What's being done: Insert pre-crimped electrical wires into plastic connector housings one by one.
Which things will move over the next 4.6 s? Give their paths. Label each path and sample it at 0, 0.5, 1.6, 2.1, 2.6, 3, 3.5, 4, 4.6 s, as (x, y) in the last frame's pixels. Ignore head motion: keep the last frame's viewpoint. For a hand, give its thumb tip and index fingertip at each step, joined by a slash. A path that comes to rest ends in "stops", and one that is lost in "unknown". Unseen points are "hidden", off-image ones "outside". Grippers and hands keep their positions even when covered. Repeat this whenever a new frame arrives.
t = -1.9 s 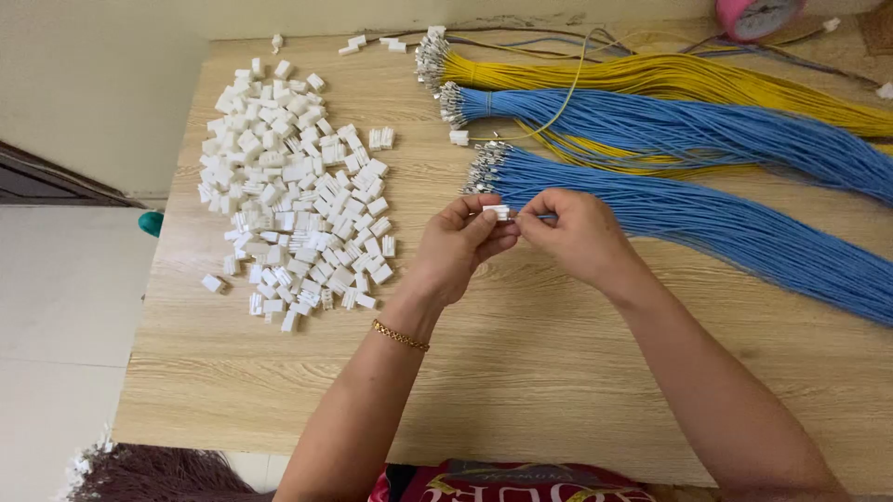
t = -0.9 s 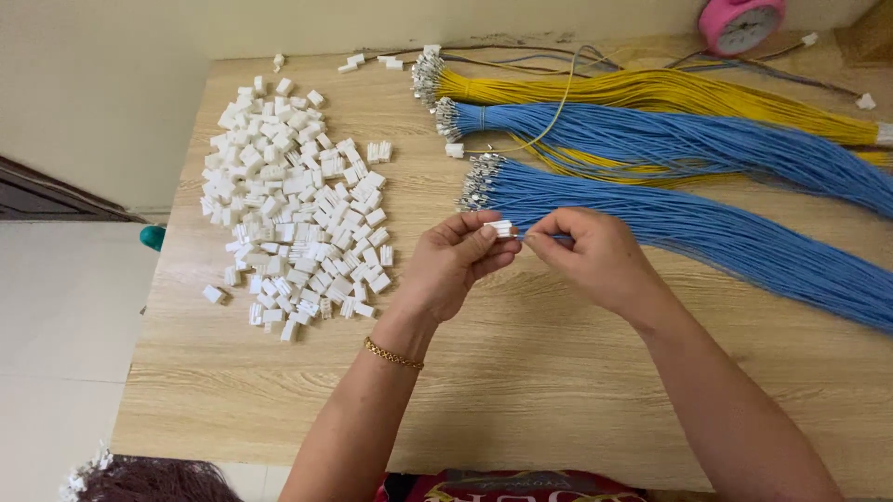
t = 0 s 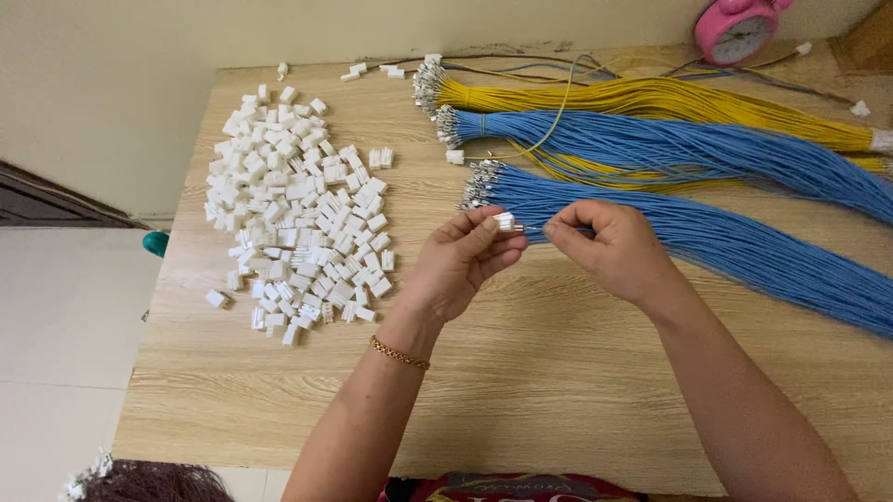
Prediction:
white plastic connector housing: (504, 222) (499, 224) (504, 228) (497, 241) (497, 238) (502, 244) (495, 258) (467, 331) (459, 343)
blue crimped wire: (539, 229) (538, 231) (554, 236) (544, 251) (547, 249) (552, 250) (544, 263) (533, 324) (527, 333)
left hand: (488, 220)/(500, 213) (481, 220)/(500, 210) (493, 229)/(503, 217) (487, 242)/(495, 229) (487, 238)/(497, 230) (499, 245)/(500, 236) (493, 259)/(498, 250) (470, 317)/(467, 300) (395, 268)/(382, 246)
right hand: (548, 231)/(552, 234) (546, 238)/(554, 236) (530, 241)/(538, 238) (523, 253)/(527, 248) (525, 252)/(527, 247) (530, 250)/(530, 253) (517, 267)/(523, 266) (503, 254)/(509, 247) (512, 231)/(520, 231)

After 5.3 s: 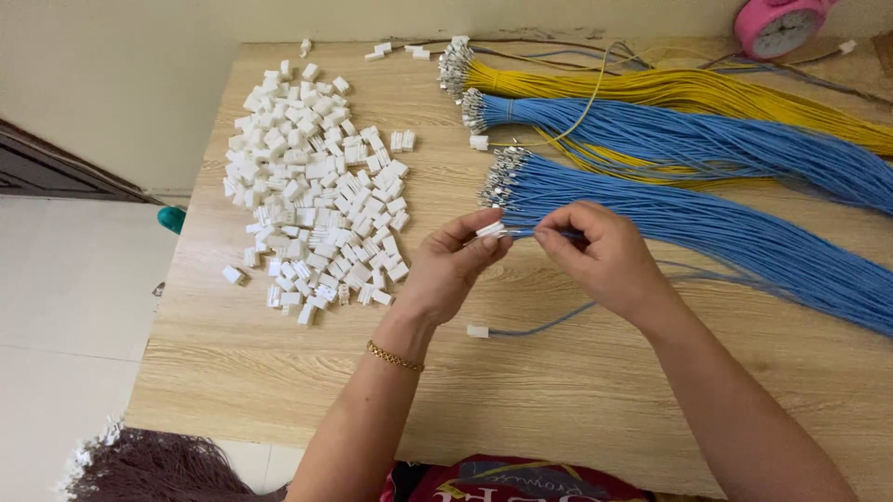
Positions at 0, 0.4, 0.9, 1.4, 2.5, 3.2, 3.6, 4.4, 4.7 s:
white plastic connector housing: (491, 231) (504, 232) (514, 235) (516, 239) (498, 323) stops
white plastic connector housing: hidden hidden hidden hidden hidden (489, 203) (495, 206) (509, 214) (514, 218)
blue crimped wire: (530, 233) (539, 234) (564, 242) (560, 248) (554, 305) stops
blue crimped wire: hidden hidden hidden hidden (501, 239) (531, 206) (539, 213) (565, 226) (563, 232)
left hand: (491, 238)/(498, 216) (492, 232)/(507, 214) (500, 236)/(510, 224) (505, 239)/(512, 230) (407, 225)/(402, 215) (483, 207)/(488, 188) (487, 210)/(498, 188) (494, 215)/(505, 197) (505, 220)/(512, 202)
right hand: (539, 236)/(541, 234) (548, 240)/(552, 235) (538, 248)/(548, 241) (535, 252)/(538, 245) (510, 241)/(516, 237) (538, 207)/(542, 205) (545, 217)/(549, 215) (546, 236)/(553, 225) (537, 236)/(546, 228)

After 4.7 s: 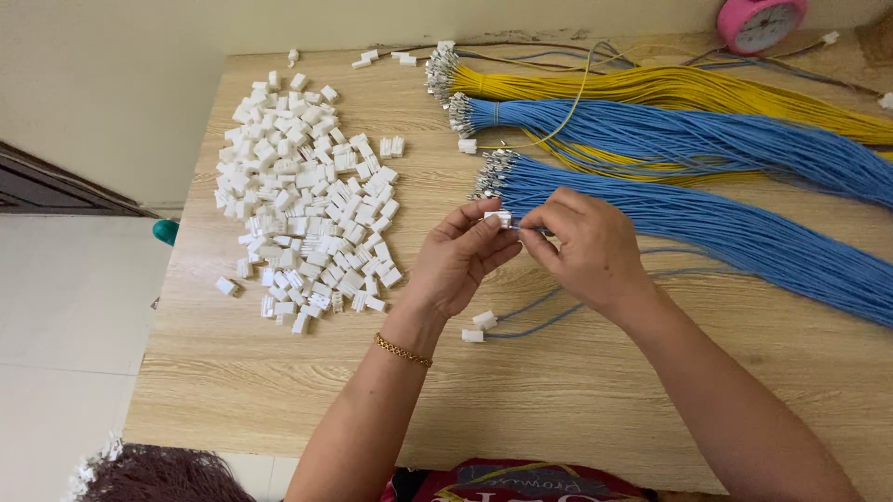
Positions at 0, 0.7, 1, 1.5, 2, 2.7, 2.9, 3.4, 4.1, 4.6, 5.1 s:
white plastic connector housing: (498, 219) (500, 221) (501, 235) (476, 308) stops
blue crimped wire: (544, 231) (546, 233) (542, 243) (524, 305) stops
blue crimped wire: hidden hidden hidden (508, 238) (505, 242) (525, 223) (529, 223) (529, 224) (530, 228) (529, 230) (559, 238)
left hand: (490, 221)/(497, 203) (501, 222)/(504, 208) (497, 235)/(500, 221) (401, 281)/(395, 265) (405, 265)/(398, 254) (478, 213)/(484, 191) (480, 216)/(488, 190) (475, 205)/(492, 190) (488, 218)/(493, 192) (483, 214)/(493, 191) (486, 219)/(495, 205)
right hand: (522, 236)/(530, 227) (525, 237)/(532, 229) (521, 245)/(528, 238) (517, 263)/(519, 257) (515, 231)/(519, 228) (534, 233)/(537, 224) (538, 230)/(541, 223) (537, 230)/(541, 229) (539, 234)/(548, 236) (537, 235)/(547, 240) (533, 237)/(544, 236)

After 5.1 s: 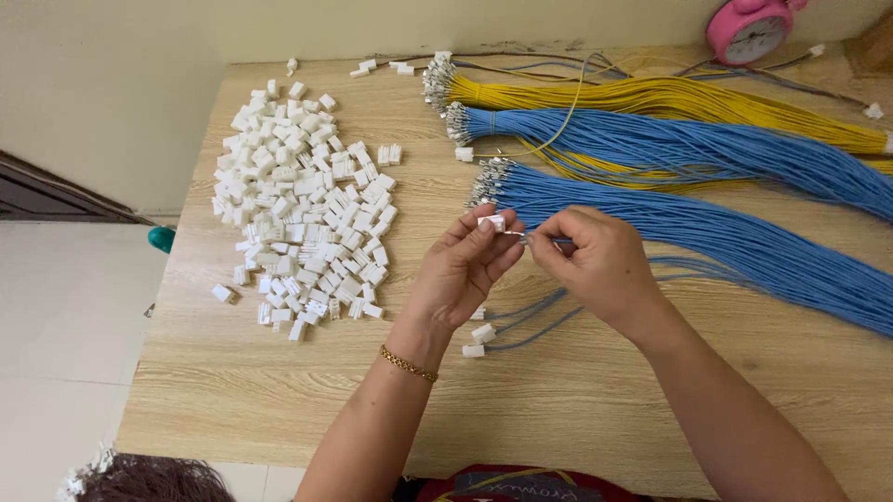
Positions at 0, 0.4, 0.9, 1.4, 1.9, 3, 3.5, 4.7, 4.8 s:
white plastic connector housing: (491, 223) (492, 225) (496, 226) (468, 278) (461, 299) stops
white plastic connector housing: hidden hidden hidden hidden hidden (472, 207) (491, 221) stops
white plastic connector housing: hidden hidden hidden hidden (382, 258) (418, 211) stops
blue crimped wire: (557, 241) (559, 239) (546, 236) (524, 291) (517, 297) stops
blue crimped wire: hidden hidden hidden (516, 240) (498, 246) (524, 209) (531, 214) (545, 231) (543, 232)
left hand: (484, 223)/(493, 210) (484, 225)/(493, 211) (491, 222)/(498, 213) (474, 283)/(474, 275) (387, 265)/(379, 247) (462, 211)/(469, 190) (492, 229)/(492, 204) (498, 226)/(510, 213) (498, 227)/(508, 215)
right hand: (531, 241)/(542, 240) (532, 239)/(542, 240) (519, 233)/(527, 233) (537, 247)/(538, 245) (511, 245)/(513, 242) (535, 220)/(533, 214) (538, 220)/(540, 218) (520, 235)/(531, 228) (520, 234)/(530, 230)

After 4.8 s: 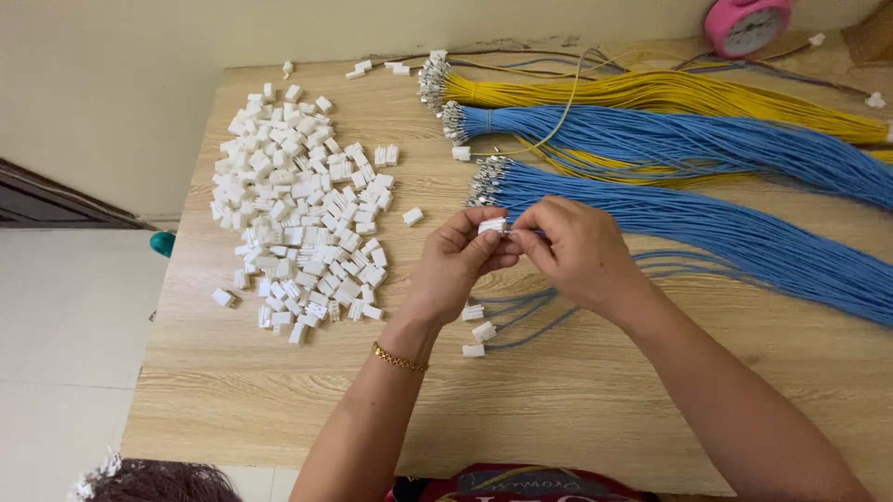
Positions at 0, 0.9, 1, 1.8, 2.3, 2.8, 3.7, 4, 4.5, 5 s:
white plastic connector housing: (493, 226) (492, 225) (493, 223) (497, 227) (502, 230) (474, 292) (471, 303) stops
white plastic connector housing: (413, 216) (413, 216) (413, 216) (413, 216) (413, 216) (413, 216) (413, 225) (412, 227) (479, 207) (486, 212)
blue crimped wire: (539, 233) (541, 234) (540, 234) (546, 236) (544, 241) (529, 289) (526, 296) stops
blue crimped wire: hidden hidden hidden hidden hidden (512, 234) (524, 199) (530, 213) (520, 220) (546, 231)
left hand: (494, 229)/(504, 216) (489, 227)/(501, 213) (492, 227)/(504, 213) (498, 230)/(510, 216) (503, 235)/(513, 223) (470, 302)/(478, 283) (416, 233)/(405, 206) (417, 237)/(411, 213) (466, 207)/(470, 196) (468, 210)/(482, 193)
right hand: (516, 236)/(526, 231) (515, 238)/(522, 233) (515, 238)/(525, 235) (523, 238)/(527, 238) (516, 238)/(522, 243) (533, 238)/(537, 233) (533, 209)/(533, 205) (539, 223)/(541, 218) (528, 228)/(532, 226) (525, 233)/(536, 229)

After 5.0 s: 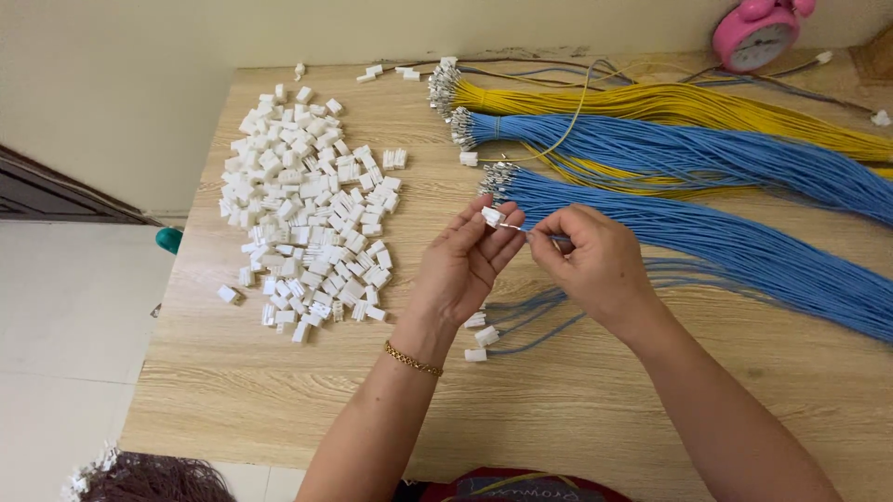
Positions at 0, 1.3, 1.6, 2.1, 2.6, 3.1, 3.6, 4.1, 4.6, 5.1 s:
white plastic connector housing: (493, 216) (499, 231) (492, 272) (462, 295) (462, 295) (462, 295) hidden hidden hidden hidden
white plastic connector housing: hidden hidden hidden hidden hidden (491, 206) (500, 207) (508, 214) stops
blue crimped wire: (553, 237) (541, 242) (521, 272) (521, 295) stops
blue crimped wire: hidden hidden hidden (507, 238) (520, 214) (540, 210) (537, 211) (538, 214) (539, 218) (558, 229)
left hand: (475, 214)/(489, 198) (487, 230)/(491, 222) (487, 271)/(488, 264) (391, 269)/(385, 244) (408, 246)/(409, 223) (480, 209)/(491, 187) (490, 208)/(498, 184) (500, 219)/(507, 197) (496, 216)/(503, 201) (507, 223)/(515, 208)
right hand: (531, 238)/(542, 235) (517, 242)/(527, 237) (518, 275)/(522, 275) (514, 240)/(524, 236) (528, 220)/(529, 212) (549, 219)/(553, 215) (546, 218)/(551, 214) (545, 221)/(554, 221) (540, 224)/(553, 223) (534, 233)/(543, 231)

